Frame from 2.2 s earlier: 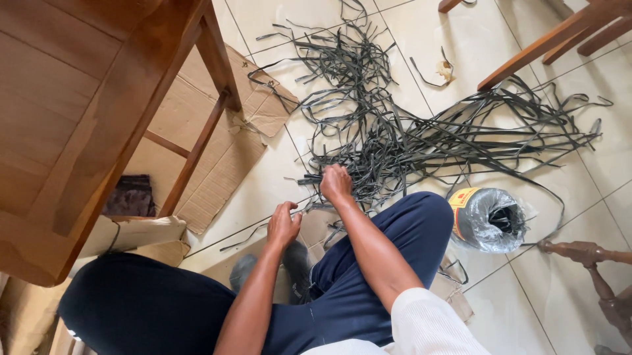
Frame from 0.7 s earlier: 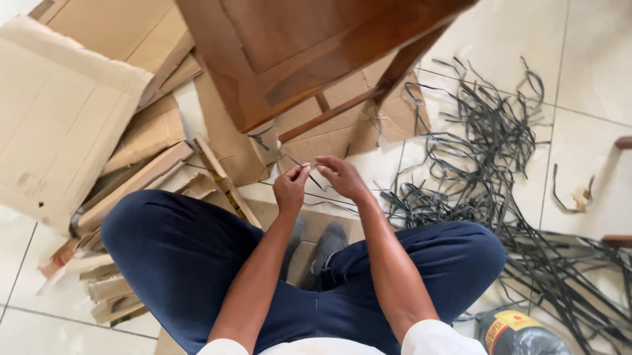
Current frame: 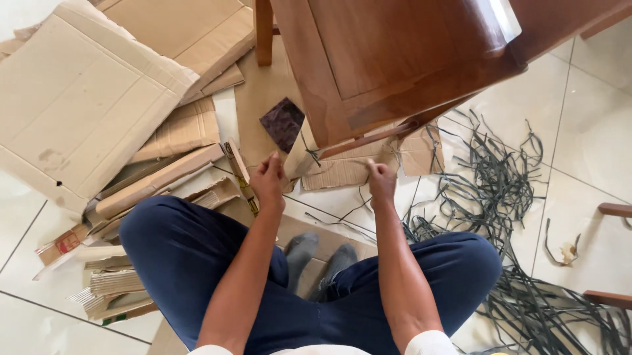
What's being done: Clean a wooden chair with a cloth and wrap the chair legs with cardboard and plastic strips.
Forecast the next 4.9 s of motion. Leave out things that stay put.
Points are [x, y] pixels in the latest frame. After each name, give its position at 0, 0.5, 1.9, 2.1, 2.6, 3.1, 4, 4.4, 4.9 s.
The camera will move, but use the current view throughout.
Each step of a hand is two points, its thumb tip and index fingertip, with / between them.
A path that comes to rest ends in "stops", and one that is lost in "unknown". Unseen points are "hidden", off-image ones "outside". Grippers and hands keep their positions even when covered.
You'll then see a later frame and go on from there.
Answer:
black plastic strip: [324, 158] [313, 137] [304, 166] [304, 174] [301, 171] [301, 166] [301, 164] stops
left hand: [277, 155]/[281, 158] [301, 124]/[298, 108] [299, 172]/[300, 173] [304, 180]/[303, 180] [302, 184]/[303, 181] [292, 169]/[295, 172] [293, 170]/[295, 173] [296, 164]/[301, 164] [298, 171]/[300, 164]
right hand: [363, 163]/[360, 170] [338, 129]/[338, 131] [315, 166]/[313, 170] [311, 167]/[309, 170] [306, 166]/[304, 168] [307, 170]/[308, 171] [306, 170]/[306, 165] stops

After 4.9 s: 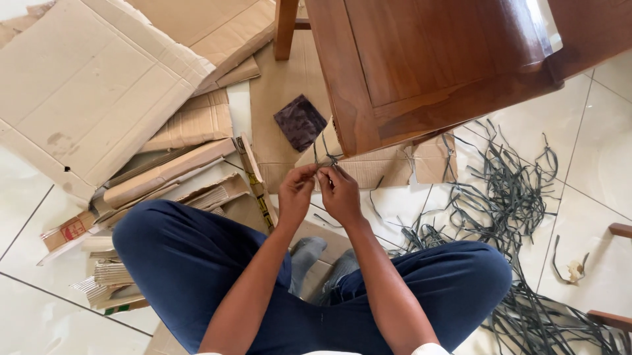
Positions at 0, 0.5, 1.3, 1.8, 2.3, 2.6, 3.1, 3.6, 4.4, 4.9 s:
left hand: [311, 175]/[314, 168] [308, 175]/[304, 172] [296, 163]/[291, 165] [301, 180]/[297, 177] [315, 187]/[312, 185] [307, 164]/[314, 167] [314, 165]/[316, 170] [313, 166]/[314, 170] [311, 171]/[314, 167] [308, 167]/[309, 167]
right hand: [319, 173]/[319, 171] [327, 175]/[329, 171] [332, 175]/[336, 172] [327, 179]/[325, 175] [319, 177]/[318, 170] [319, 175]/[319, 169] [321, 173]/[325, 172] [320, 172]/[321, 167] [318, 175]/[317, 171] [321, 174]/[324, 170]

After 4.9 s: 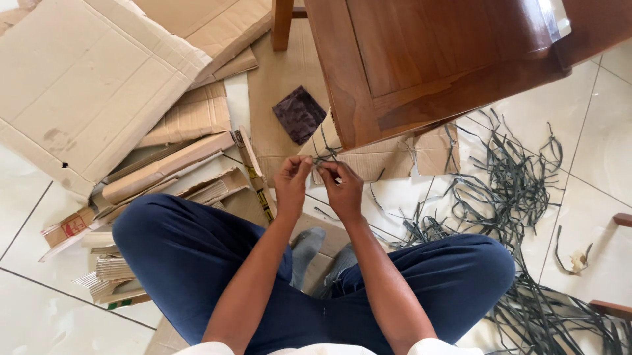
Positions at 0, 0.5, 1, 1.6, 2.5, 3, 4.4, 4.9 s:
black plastic strip: [371, 188] [371, 188] [371, 188] [371, 188] [376, 192] [353, 186] [323, 144] [314, 168]
left hand: [307, 161]/[308, 161] [303, 149]/[305, 152] [306, 148]/[307, 152] [321, 176]/[308, 162] [342, 187]/[339, 186] [324, 176]/[325, 177] [301, 151]/[298, 149] [304, 159]/[302, 158]
right hand: [321, 168]/[323, 164] [325, 171]/[329, 170] [326, 178]/[329, 177] [349, 192]/[354, 187] [351, 192]/[349, 188] [349, 187]/[349, 189] [347, 155]/[346, 159] [334, 169]/[332, 170]

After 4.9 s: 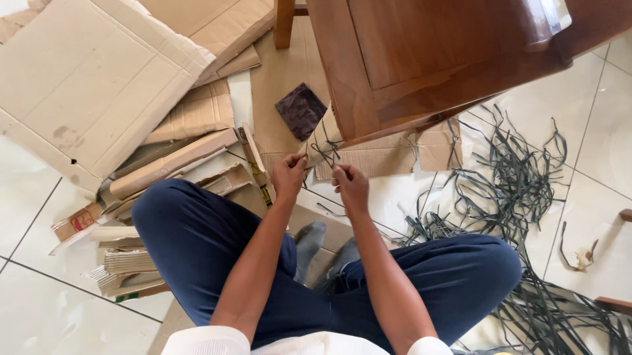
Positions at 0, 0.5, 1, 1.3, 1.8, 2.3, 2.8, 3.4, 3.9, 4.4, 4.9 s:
left hand: [305, 158]/[304, 157] [312, 167]/[311, 168] [317, 169]/[319, 167] [315, 169]/[314, 168] [313, 169]/[313, 171] [312, 172]/[311, 172] [313, 175]/[312, 176] [306, 179]/[303, 176] [301, 159]/[306, 166] [308, 164]/[311, 166] [307, 168]/[310, 162]
right hand: [336, 168]/[333, 169] [321, 168]/[319, 169] [320, 173]/[320, 172] [315, 177]/[316, 176] [310, 181]/[308, 182] [315, 182]/[315, 178] [315, 170]/[315, 169] stops

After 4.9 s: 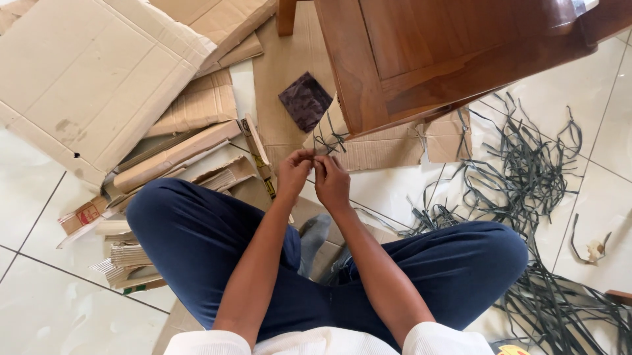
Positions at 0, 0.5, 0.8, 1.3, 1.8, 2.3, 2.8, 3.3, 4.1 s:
left hand: [309, 158]/[311, 152] [303, 156]/[301, 152] [301, 147]/[299, 146] [301, 145]/[298, 143] [300, 163]/[309, 155] [310, 164]/[309, 161] [299, 144]/[313, 153] [313, 152]/[311, 153] [311, 150]/[310, 152]
right hand: [317, 162]/[317, 159] [319, 160]/[323, 158] [330, 157]/[333, 156] [333, 158]/[337, 158] [323, 165]/[319, 160] [317, 161]/[317, 154] [316, 159]/[318, 155] stops

